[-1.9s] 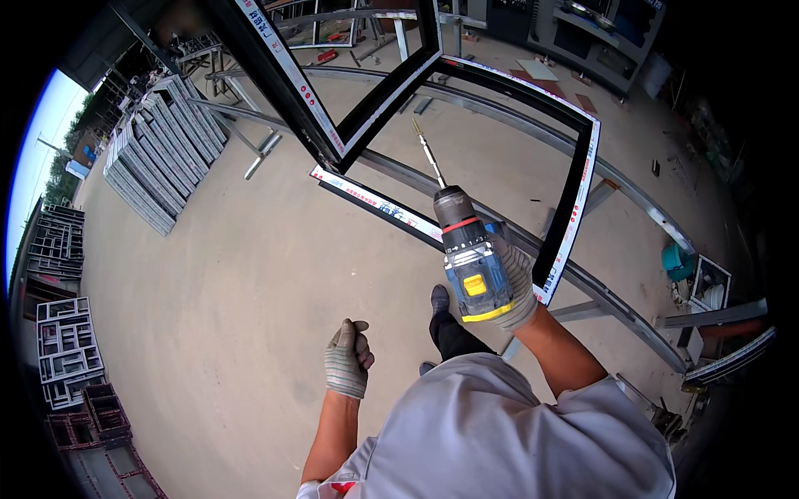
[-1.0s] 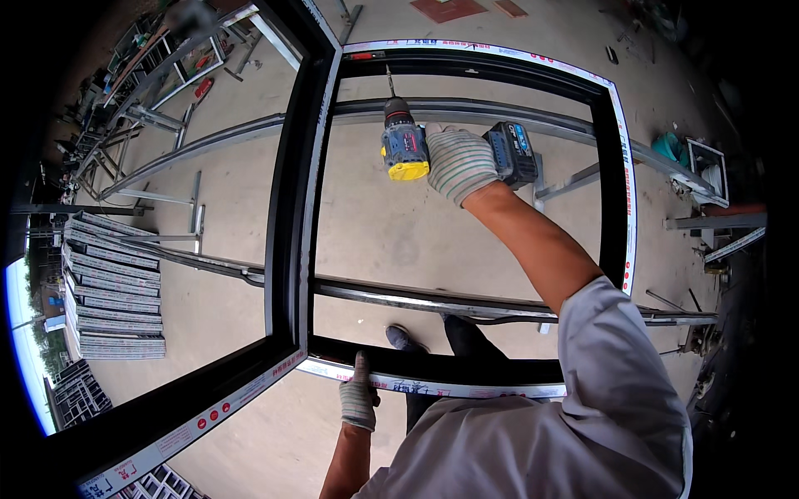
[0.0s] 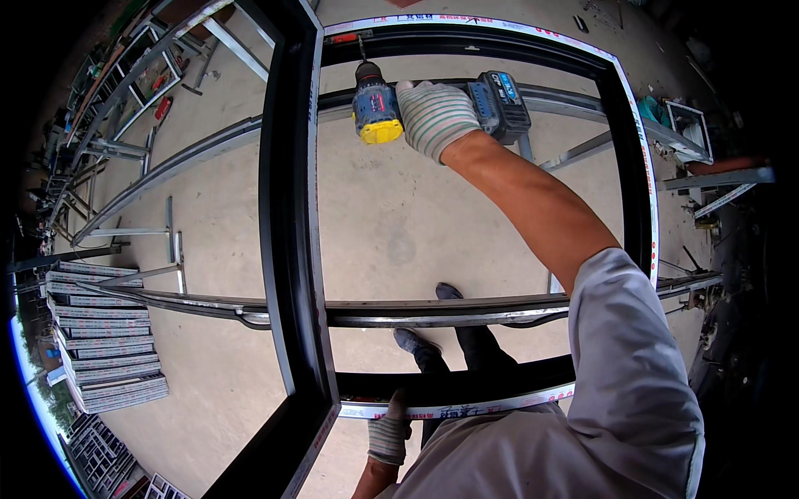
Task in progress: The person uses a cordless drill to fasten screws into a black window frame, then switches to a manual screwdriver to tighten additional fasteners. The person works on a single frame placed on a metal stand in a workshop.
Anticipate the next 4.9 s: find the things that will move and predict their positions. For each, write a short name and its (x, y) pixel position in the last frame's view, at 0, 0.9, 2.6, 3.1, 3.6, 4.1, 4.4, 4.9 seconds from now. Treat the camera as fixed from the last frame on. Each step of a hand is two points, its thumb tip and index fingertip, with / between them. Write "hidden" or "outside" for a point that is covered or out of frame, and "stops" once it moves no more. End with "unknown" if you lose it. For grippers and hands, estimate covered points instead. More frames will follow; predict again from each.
blue and yellow cordless drill: (378, 109) (375, 105) (397, 172) (477, 285) (522, 388) (530, 453) (536, 438) (554, 409)
left hand: (403, 389)/(400, 404) (400, 388)/(398, 398) (404, 388)/(403, 398) (376, 439)/(376, 426) (357, 454)/(352, 424) (355, 451)/(361, 436) (360, 454)/(370, 439) (400, 451)/(417, 438)
right hand: (413, 111)/(412, 94) (407, 102)/(413, 90) (431, 180)/(430, 156) (475, 307)/(479, 269) (551, 363)/(501, 362) (518, 467)/(511, 453) (530, 461)/(510, 423) (554, 399)/(531, 400)

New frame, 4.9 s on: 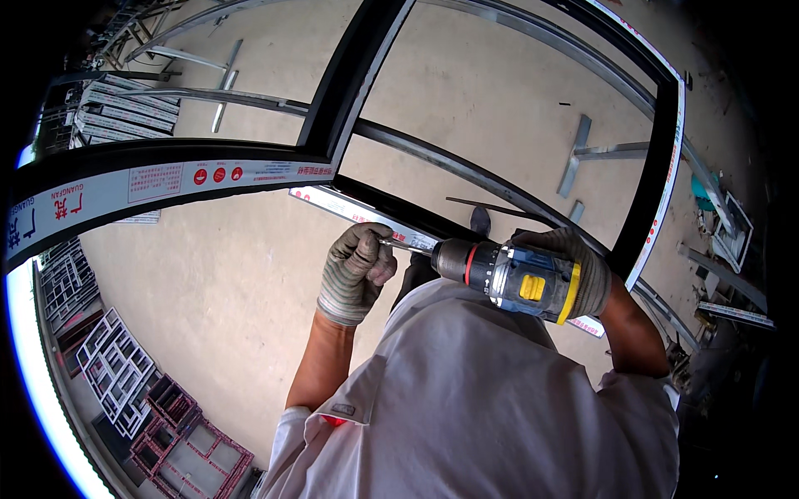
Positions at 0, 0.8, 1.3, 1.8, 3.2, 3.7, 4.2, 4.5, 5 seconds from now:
blue and yellow cordless drill: (521, 278) (528, 270) (536, 269) (545, 277) (425, 210) (414, 207) (407, 205) stops
small brass screw: hidden (398, 256) (403, 262) (412, 251) (350, 159) stops
left hand: (366, 235)/(387, 236) (391, 252)/(394, 253) (402, 262)/(399, 264) (403, 242)/(403, 253) (386, 218)/(388, 207) (380, 222)/(383, 209) (377, 227)/(370, 214) (379, 228)/(383, 210) (400, 259)/(411, 253)
right hand: (525, 262)/(502, 260) (541, 292)/(513, 255) (551, 310)/(515, 257) (558, 296)/(518, 246) (436, 172)/(427, 159) (424, 174)/(427, 163) (418, 175)/(420, 162) (416, 175)/(418, 162) (411, 177)/(415, 164)

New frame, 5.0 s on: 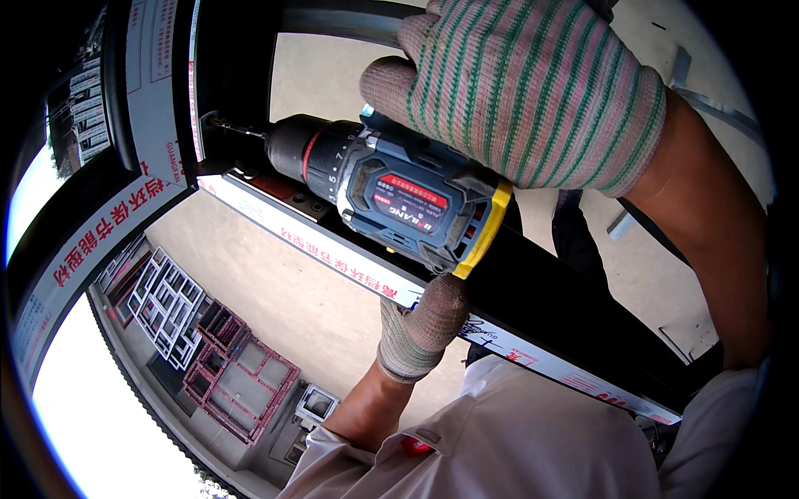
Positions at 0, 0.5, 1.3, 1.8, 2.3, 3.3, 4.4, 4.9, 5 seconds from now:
blue and yellow cordless drill: (407, 197) (407, 206) (382, 194) (353, 209) (320, 206) outside outside outside outside
small brass screw: (221, 122) (215, 118) (211, 120) (217, 119) (203, 121) hidden hidden hidden hidden
small brass screw: hidden hidden hidden hidden hidden (336, 359) (260, 397) (213, 374) (207, 371)
left hand: (415, 266)/(440, 243) (436, 285)/(443, 259) (454, 287)/(462, 257) (414, 281)/(435, 242) (415, 253)/(425, 212) (299, 346)/(300, 290) (206, 374)/(190, 328) (174, 342)/(172, 345) (172, 339)/(177, 355)
right hand: (419, 112)/(430, 75) (423, 102)/(442, 61) (412, 99)/(420, 50) (394, 113)/(394, 86) (396, 110)/(373, 83) (591, 487)/(634, 486) outside outside outside

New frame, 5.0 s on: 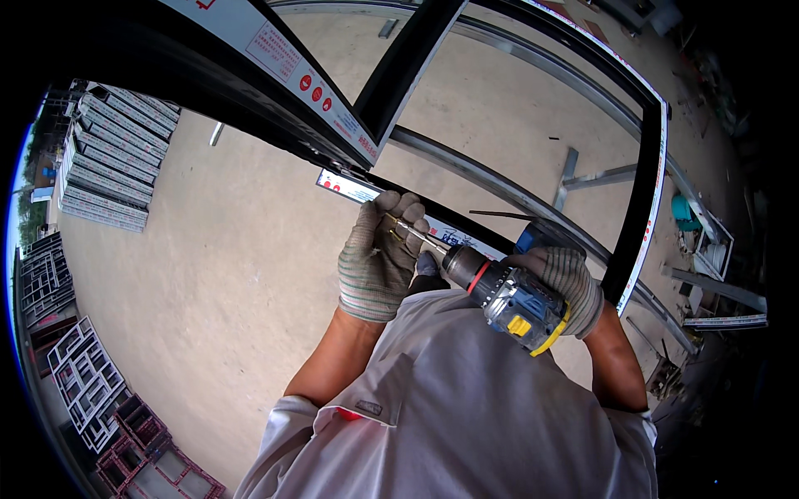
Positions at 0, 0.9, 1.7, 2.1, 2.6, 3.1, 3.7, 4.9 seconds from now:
blue and yellow cordless drill: (518, 303) (545, 258) (499, 130) (479, 124) (463, 119) (456, 119) (451, 121) (450, 120)
left hand: (366, 206)/(392, 197) (395, 190)/(410, 191) (340, 201)/(347, 207) (355, 195)/(345, 190) (360, 192)/(357, 195) (361, 192)/(354, 194) (360, 197)/(347, 197) (358, 201)/(356, 204)
right hand: (511, 322)/(509, 257) (530, 277)/(528, 223) (518, 167)/(506, 168) (497, 144)/(488, 153) (477, 128)/(473, 141) (472, 125)/(467, 140) (466, 126)/(462, 143) (467, 121)/(463, 137)

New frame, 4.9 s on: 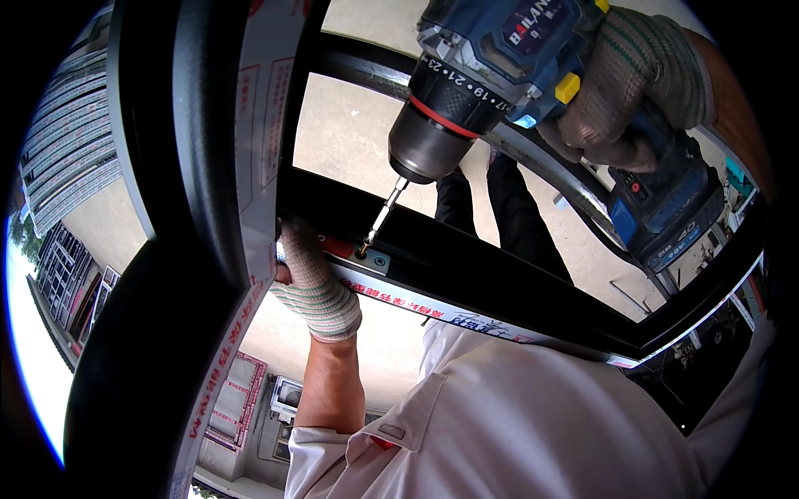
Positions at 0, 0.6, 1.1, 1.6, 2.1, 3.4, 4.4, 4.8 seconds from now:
blue and yellow cordless drill: (518, 56) (509, 64) (503, 70) (524, 74) (668, 137) (567, 427) (428, 433) (412, 424)
small brass screw: (362, 251) (360, 251) (360, 247) (354, 233) hidden hidden hidden hidden
small brass screw: hidden hidden hidden hidden hidden (395, 371) (321, 370) (293, 368)
left hand: (295, 223)/(296, 217) (292, 226)/(292, 212) (291, 219)/(292, 215) (294, 208)/(272, 202) (287, 249)/(304, 235) (389, 377)/(405, 353) (281, 351)/(297, 336) (275, 371)/(294, 362)
right hand: (593, 99)/(554, 122) (584, 102)/(552, 124) (584, 132)/(552, 148) (601, 161)/(572, 162) (650, 213)/(655, 172) (534, 423)/(553, 423) (403, 417)/(404, 429) (390, 421)/(405, 415)

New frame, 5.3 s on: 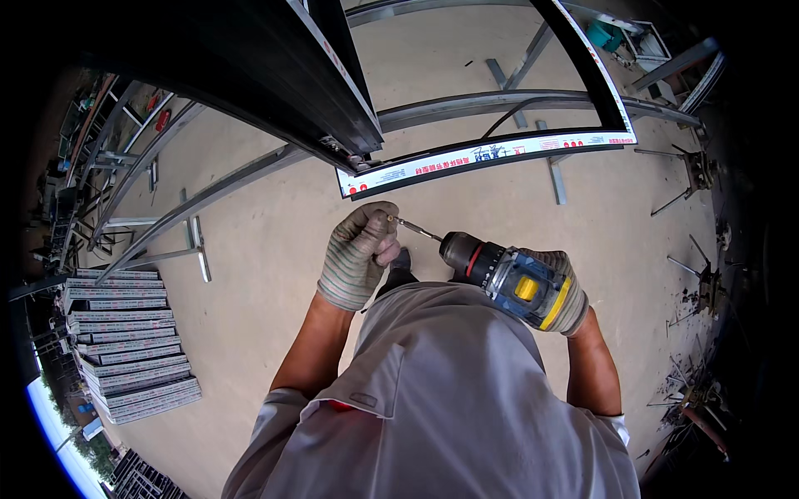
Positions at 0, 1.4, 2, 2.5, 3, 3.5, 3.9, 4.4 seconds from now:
blue and yellow cordless drill: (519, 283) (428, 298) (392, 283) (393, 291) (386, 285) (369, 286) stops
small brass screw: (392, 217) (340, 160) (331, 147) (332, 147) (331, 142) stops
left hand: (380, 214)/(395, 212) (309, 172)/(336, 182) (269, 101)/(292, 106) (273, 96)/(295, 108) (271, 95)/(294, 103) (268, 101)/(292, 98) (280, 105)/(301, 100) (281, 106)/(300, 105)
right hand: (502, 306)/(499, 266) (406, 301)/(414, 271) (373, 285)/(385, 260) (371, 292)/(382, 264) (365, 284)/(383, 253) (360, 279)/(382, 250) (365, 279)/(379, 258) (369, 275)/(384, 253)

